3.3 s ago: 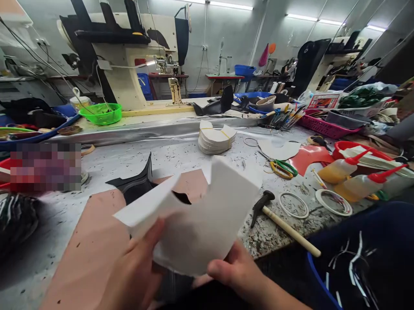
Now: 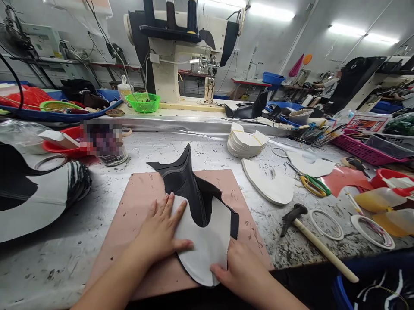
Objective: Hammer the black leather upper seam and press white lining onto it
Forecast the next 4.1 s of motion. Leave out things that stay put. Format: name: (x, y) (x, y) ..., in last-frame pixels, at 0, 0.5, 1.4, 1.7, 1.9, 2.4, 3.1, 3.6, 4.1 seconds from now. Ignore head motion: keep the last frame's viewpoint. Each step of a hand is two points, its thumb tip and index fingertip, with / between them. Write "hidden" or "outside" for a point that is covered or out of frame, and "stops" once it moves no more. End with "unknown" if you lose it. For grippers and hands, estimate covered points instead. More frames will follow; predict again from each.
white U-shaped lining piece: (202, 245) (198, 236) (184, 220) (193, 231) (195, 233) (201, 210) (198, 219) (198, 220) (212, 218)
black leather shoe upper: (190, 187) (190, 187) (190, 187) (190, 187) (194, 184) (194, 169) stops
left hand: (190, 243)/(185, 203) (209, 269)/(222, 241) (220, 232)/(222, 214) (220, 266)/(226, 236) (219, 285)/(225, 243) (189, 208)/(190, 191) (191, 202)/(186, 179) (191, 202)/(185, 180) (214, 231)/(208, 204)
right hand: (216, 267)/(211, 242) (230, 215)/(226, 200) (225, 219)/(214, 204) (214, 219)/(210, 202) (213, 238)/(212, 212) (192, 267)/(190, 227) (218, 192)/(209, 185) (217, 193)/(210, 191) (212, 189)/(208, 188)

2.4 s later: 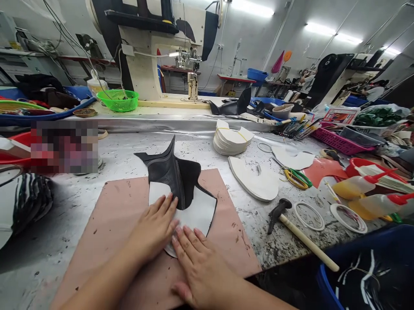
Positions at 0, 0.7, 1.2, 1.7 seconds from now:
white U-shaped lining piece: (185, 220) (183, 229) (183, 230) (197, 226)
left hand: (173, 217)/(174, 198) (175, 210)/(169, 186) (175, 210)/(168, 187) (199, 241)/(193, 212)
right hand: (173, 290)/(172, 242) (204, 197)/(195, 190) (203, 198)/(195, 196) (197, 195)/(193, 193)

